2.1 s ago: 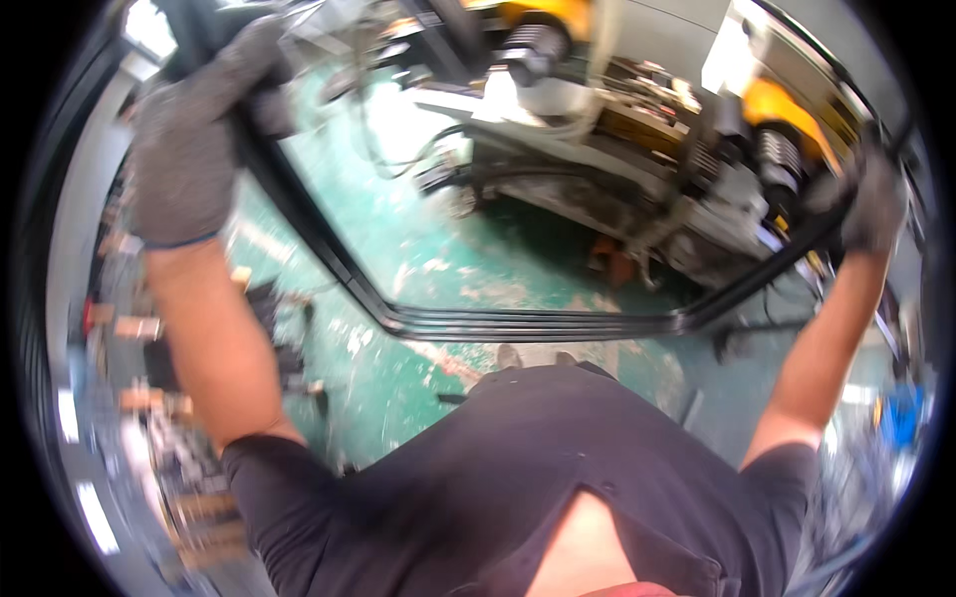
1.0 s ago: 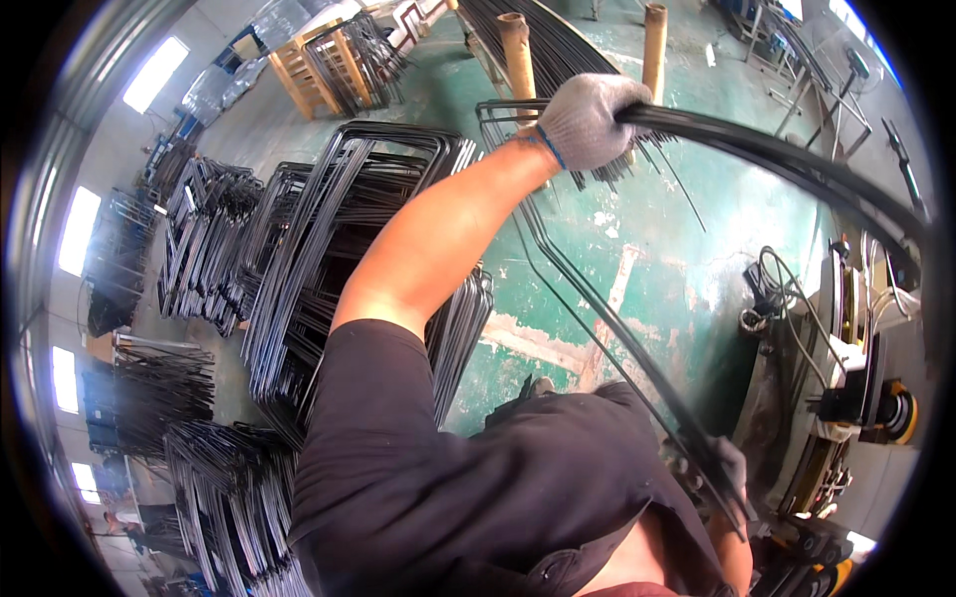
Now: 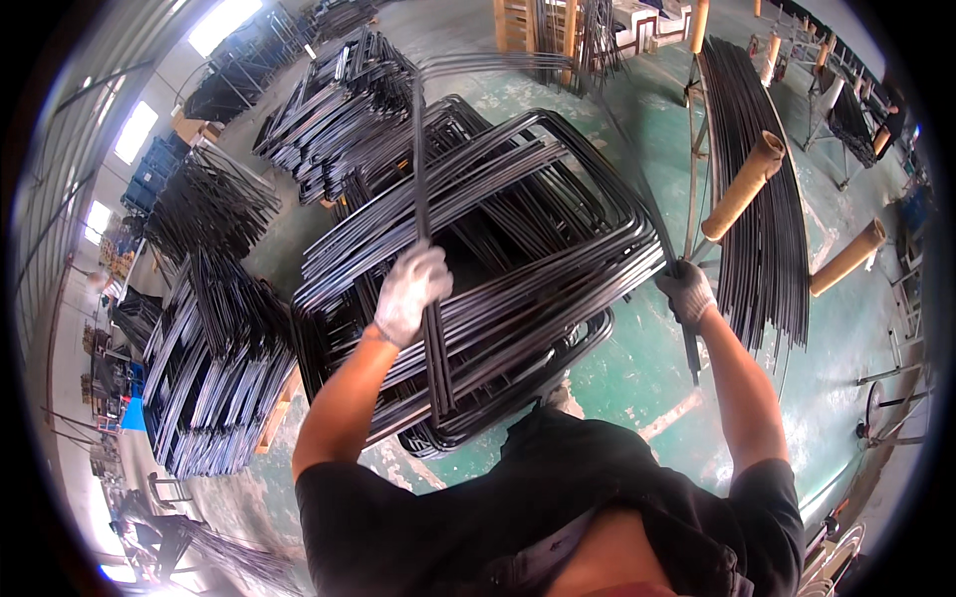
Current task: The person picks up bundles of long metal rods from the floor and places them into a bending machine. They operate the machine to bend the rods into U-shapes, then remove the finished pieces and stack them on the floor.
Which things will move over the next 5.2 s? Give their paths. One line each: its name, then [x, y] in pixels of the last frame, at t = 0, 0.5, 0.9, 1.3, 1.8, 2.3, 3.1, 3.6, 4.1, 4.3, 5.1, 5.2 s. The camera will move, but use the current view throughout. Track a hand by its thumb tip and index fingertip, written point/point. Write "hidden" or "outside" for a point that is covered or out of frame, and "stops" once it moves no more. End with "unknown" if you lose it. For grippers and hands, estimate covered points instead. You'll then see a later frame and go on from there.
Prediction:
bundle of black metal rods: [496, 63] [470, 148] [422, 127] [422, 127] [422, 127] [422, 127] [422, 127] hidden hidden hidden hidden hidden
bundle of black metal rods: hidden hidden hidden hidden [769, 243] [782, 236] [784, 270] [773, 357] [764, 544] [762, 593] outside outside
left hand: [446, 290]/[452, 284] [425, 342]/[429, 332] [442, 303]/[450, 290] [688, 293]/[694, 290] [744, 293]/[746, 290] [773, 297]/[774, 294] [784, 279]/[783, 291] [798, 333]/[797, 339] [862, 463]/[861, 464] [850, 532]/[849, 534] unknown
right hand: [661, 280]/[668, 282] [575, 242]/[584, 231] [663, 265]/[681, 251] [757, 304]/[782, 310] [764, 305]/[762, 310] [779, 295]/[780, 307] [739, 497]/[743, 506] [669, 561]/[670, 564] outside outside unknown

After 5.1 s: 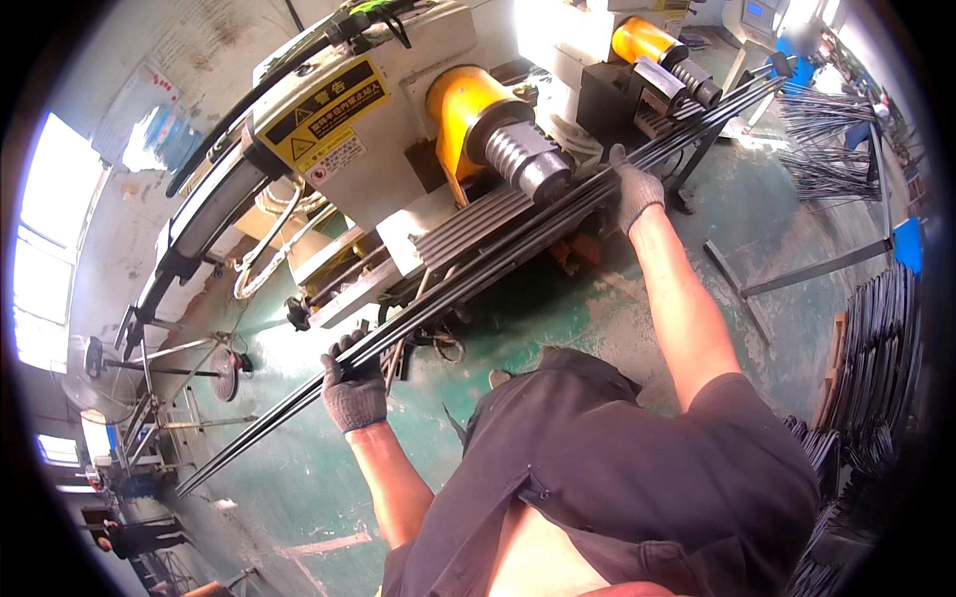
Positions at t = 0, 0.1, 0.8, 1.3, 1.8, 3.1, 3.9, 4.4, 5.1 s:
bundle of black metal rods: [556, 219] [565, 195] [569, 166] [562, 169] [523, 198] [549, 187] [614, 217] [589, 182] [571, 155]
left hand: [317, 360]/[330, 350] [304, 357]/[314, 347] [333, 309]/[345, 294] [324, 319]/[332, 307] [331, 330]/[346, 308] [196, 454]/[204, 440] [402, 364]/[412, 352] [447, 317]/[440, 308] [312, 341]/[340, 313]
right hand: [616, 144]/[612, 166] [612, 132]/[614, 153] [585, 136]/[579, 142] [571, 150]/[568, 154] [615, 126]/[599, 140] [630, 304]/[629, 315] [611, 244]/[616, 253] [668, 305]/[670, 316] [650, 235]/[649, 243]

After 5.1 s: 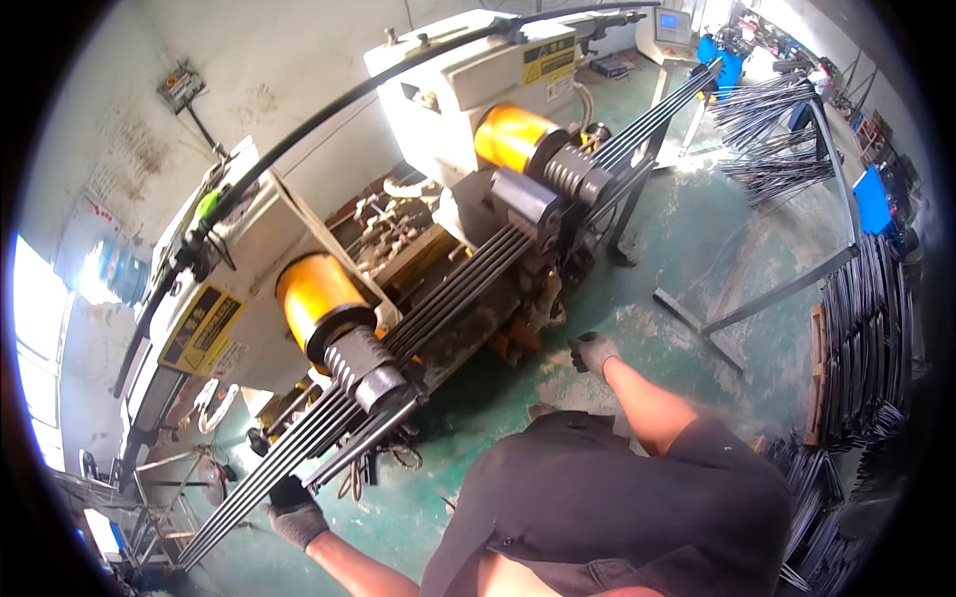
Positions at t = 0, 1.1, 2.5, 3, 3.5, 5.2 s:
bundle of black metal rods: [466, 284] [505, 267] [466, 286] [508, 274] [480, 292] [600, 541]
left hand: [257, 502]/[272, 480] [90, 402]/[93, 382] [95, 113]/[95, 105] unknown
right hand: [572, 341]/[574, 346] outside/[677, 2] outside outside [497, 3]/[511, 4] [534, 123]/[538, 139]

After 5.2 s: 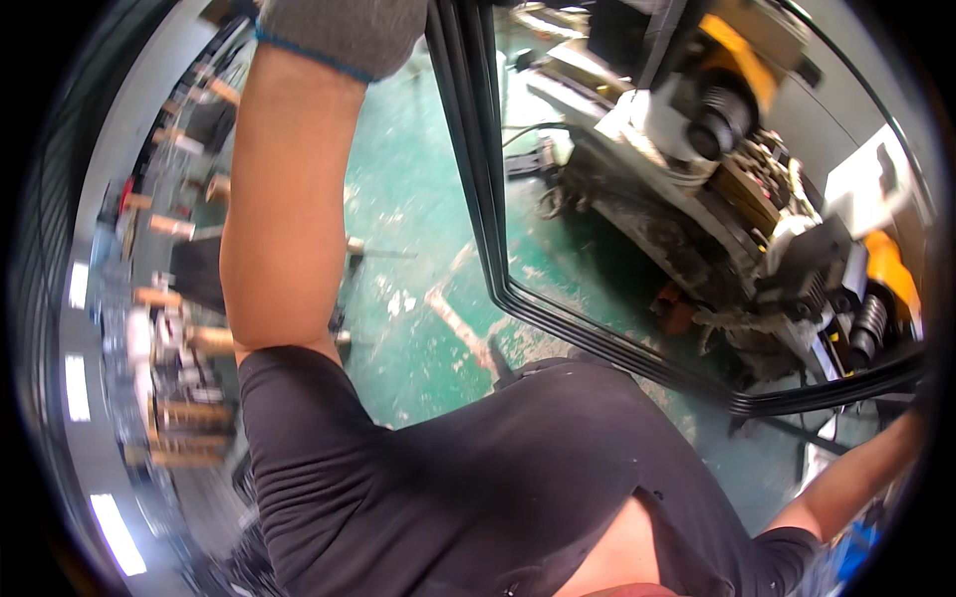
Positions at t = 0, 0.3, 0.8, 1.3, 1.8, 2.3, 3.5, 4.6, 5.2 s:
bundle of black metal rods: [620, 352] [417, 389] [310, 420] [269, 456] [195, 517] [252, 577] [239, 520] stops
bundle of black metal rods: hidden hidden hidden hidden hidden hidden [279, 282] [259, 277] [253, 277]
left hand: outside [223, 164]/[229, 180] [193, 374]/[187, 368] [221, 495]/[210, 489] [302, 590]/[300, 592] [352, 586]/[349, 587] [238, 391]/[237, 387] [256, 353]/[256, 351] [264, 342]/[263, 339]
right hand: [913, 262]/[904, 269] [687, 275]/[680, 282] [544, 366]/[526, 378] [466, 392]/[472, 397] [280, 457]/[282, 451] [270, 494]/[266, 484] [319, 284]/[324, 280] [292, 284]/[303, 283] [291, 280]/[301, 279]

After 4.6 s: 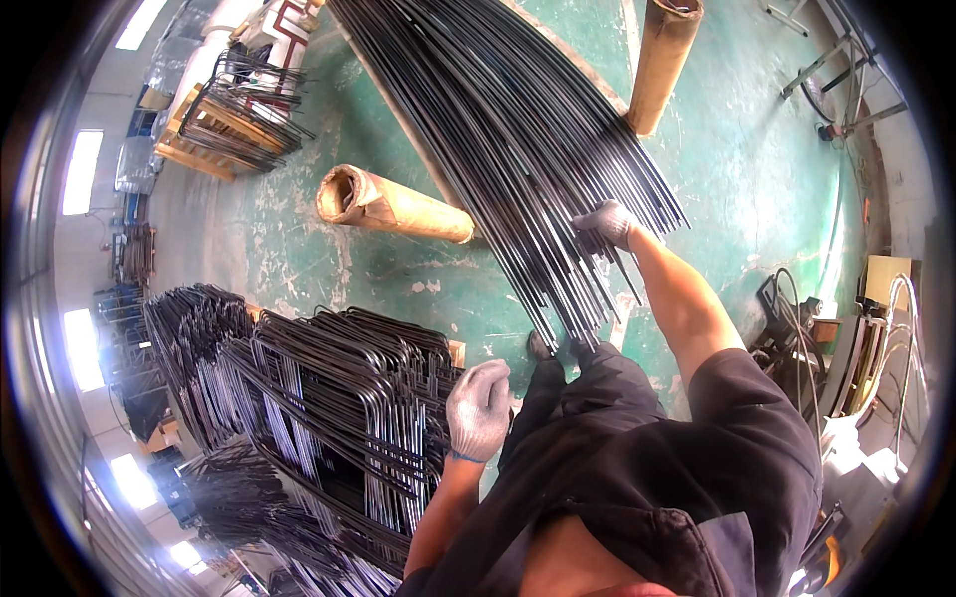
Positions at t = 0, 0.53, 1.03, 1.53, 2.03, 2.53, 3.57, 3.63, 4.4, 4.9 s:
bundle of black metal rods: [523, 137] [518, 131] [563, 232] [602, 396] [718, 550] [779, 562] [775, 586] [774, 587] [779, 582] [794, 553]
left hand: [504, 378]/[504, 372] [532, 373]/[533, 364] [567, 268]/[572, 273] [591, 314]/[593, 325] [849, 458]/[844, 462] [876, 486]/[880, 479] [885, 414]/[882, 420] [882, 425]/[879, 429] [880, 423]/[877, 427] [862, 460]/[856, 462]
right hand: [576, 220]/[582, 225] [579, 212]/[589, 225] [670, 455]/[681, 454] [640, 529]/[641, 536] [680, 579]/[679, 580] outside/[721, 591] outside outside/[757, 594] outside [756, 594]/[759, 584]

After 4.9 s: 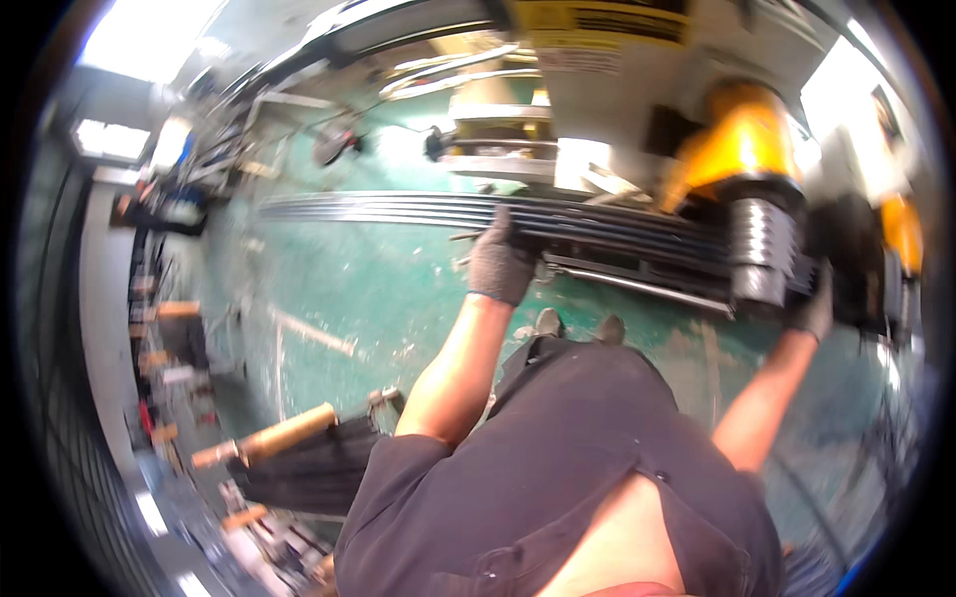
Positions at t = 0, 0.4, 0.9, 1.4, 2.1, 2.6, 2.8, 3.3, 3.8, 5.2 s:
bundle of black metal rods: [720, 251] [706, 251] [687, 243] [753, 268] [771, 313] [774, 283] [777, 262] [772, 240] [768, 240] [870, 312]
left hand: [498, 208]/[523, 197] [355, 209]/[374, 197] [266, 215]/[276, 205] [259, 214]/[275, 205] [483, 258]/[499, 260] [606, 253]/[601, 242] [595, 268]/[586, 249] [457, 212]/[494, 196] [447, 193]/[473, 172] unknown
right hand: [824, 260]/[807, 252] [855, 270]/[840, 265] [735, 377]/[720, 378] [701, 395]/[692, 405] [742, 342]/[740, 352] [733, 393]/[729, 400] [730, 411]/[724, 415] [794, 342]/[787, 337] [834, 321]/[828, 313] [855, 265]/[852, 262]

